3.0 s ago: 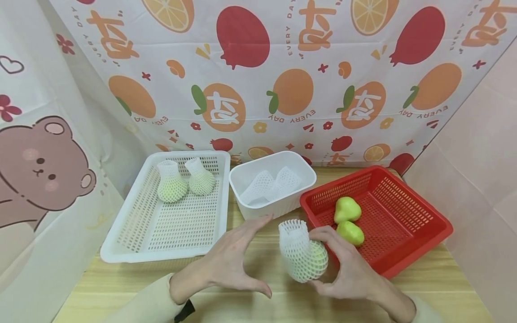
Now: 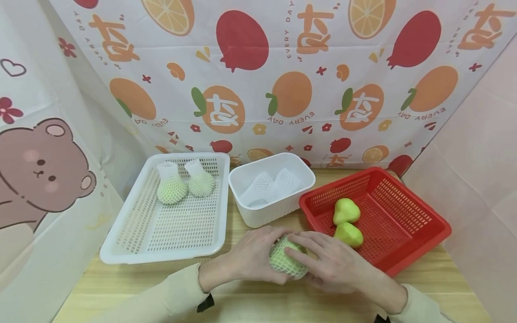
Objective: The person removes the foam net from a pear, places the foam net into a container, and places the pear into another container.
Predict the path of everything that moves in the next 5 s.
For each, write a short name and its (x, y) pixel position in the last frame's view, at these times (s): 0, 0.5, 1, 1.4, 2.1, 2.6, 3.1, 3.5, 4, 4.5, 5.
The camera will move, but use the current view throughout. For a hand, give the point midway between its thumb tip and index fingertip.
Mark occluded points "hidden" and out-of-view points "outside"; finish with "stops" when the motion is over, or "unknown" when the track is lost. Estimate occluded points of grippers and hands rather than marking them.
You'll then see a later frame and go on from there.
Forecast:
green pear: (289, 257) (289, 254) (291, 251) (293, 252) (297, 252) (302, 249) (316, 239) (328, 232) (338, 216) (337, 210) (331, 215)
white foam net: (284, 257) (281, 255) (281, 254) (281, 255) (283, 255) (285, 253) (283, 250) (281, 248) (278, 248) stops
left hand: (280, 255) (273, 256) (274, 254) (275, 254) (277, 253) (277, 251) (274, 250) (270, 249) (266, 248) stops
right hand: (281, 263) (289, 254) (285, 252) (281, 255) (284, 256) (291, 252) (307, 241) (319, 234) (327, 218) (324, 211) (316, 217)

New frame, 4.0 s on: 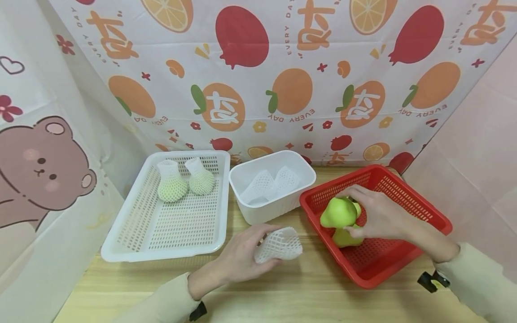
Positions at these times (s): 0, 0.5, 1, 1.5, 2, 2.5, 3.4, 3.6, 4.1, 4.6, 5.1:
white foam net: (279, 246) (275, 246) (275, 246) (276, 246) (275, 245) (274, 237) (273, 201) (275, 190) (273, 175) (270, 176) (270, 182)
left hand: (267, 246) (263, 245) (263, 246) (264, 246) (263, 245) (258, 237) (255, 201) (258, 192) (255, 176) (253, 178) (255, 187)
right hand: (328, 216) (325, 209) (317, 215) (317, 219) (319, 216) (324, 215) (330, 222) (334, 224) (331, 233) (328, 237) (326, 238)

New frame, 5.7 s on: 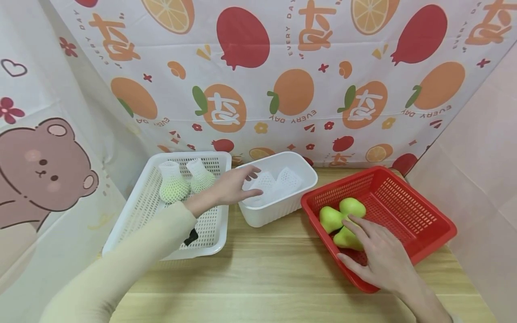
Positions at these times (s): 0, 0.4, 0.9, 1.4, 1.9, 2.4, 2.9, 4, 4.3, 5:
white foam net: (172, 182) (172, 182) (172, 182) (172, 182) (172, 182) (172, 182) (172, 182) (183, 179) stops
left hand: (247, 183) (228, 184) (199, 184) (169, 186) (153, 182) (149, 177) (152, 177) (165, 182) (167, 182) (167, 186)

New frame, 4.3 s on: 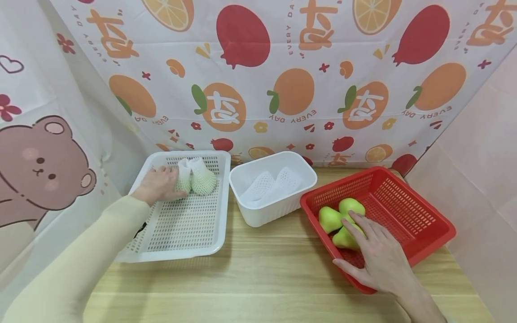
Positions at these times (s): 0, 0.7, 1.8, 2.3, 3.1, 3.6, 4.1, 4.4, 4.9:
green pear: (180, 186) (181, 184) (177, 186) (173, 187) (173, 190) (181, 196) (192, 201) (201, 206) (215, 212)
white foam net: (183, 179) (185, 178) (181, 179) (176, 179) (178, 182) (186, 186) (197, 191) (205, 196) (217, 201)
left hand: (166, 181) (165, 185) (157, 188) (152, 188) (156, 190) (164, 195) (176, 201) (186, 204) (200, 211)

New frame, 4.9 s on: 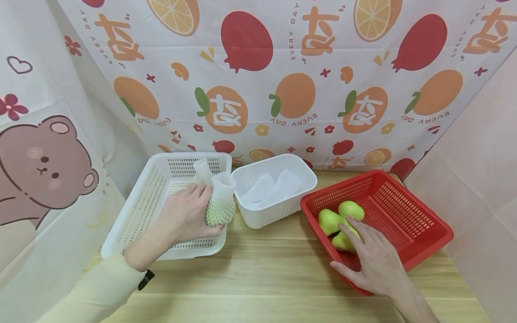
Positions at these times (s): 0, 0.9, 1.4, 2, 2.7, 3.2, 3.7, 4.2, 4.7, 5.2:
green pear: (220, 211) (251, 233) (262, 248) (263, 264) (263, 272) (264, 273) (265, 272) (269, 267) (270, 263) (273, 260)
white foam net: (221, 201) (254, 224) (266, 238) (268, 254) (269, 263) (270, 264) (270, 263) (273, 258) (273, 254) (275, 253)
left hand: (202, 212) (233, 233) (247, 246) (249, 263) (250, 270) (251, 272) (252, 271) (255, 265) (255, 263) (258, 261)
right hand: (321, 244) (315, 248) (313, 248) (309, 250) (308, 251) (309, 251) (309, 251) (304, 251) (297, 252) (289, 256)

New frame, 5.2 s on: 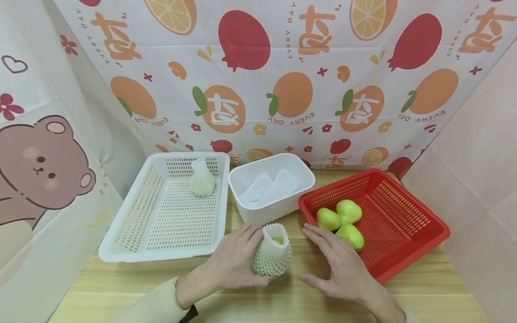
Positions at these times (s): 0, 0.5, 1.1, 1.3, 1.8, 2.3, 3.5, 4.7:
green pear: (271, 258) (275, 258) (279, 258) (281, 258) (284, 258) (286, 259) (306, 249) (296, 250)
white foam net: (273, 251) (276, 252) (280, 253) (282, 254) (285, 255) (286, 256) (293, 251) (285, 252)
left hand: (257, 260) (258, 262) (264, 262) (265, 261) (269, 262) (269, 261) (256, 254) (274, 249)
right hand: (287, 255) (279, 255) (270, 257) (268, 256) (268, 257) (270, 258) (291, 253) (280, 254)

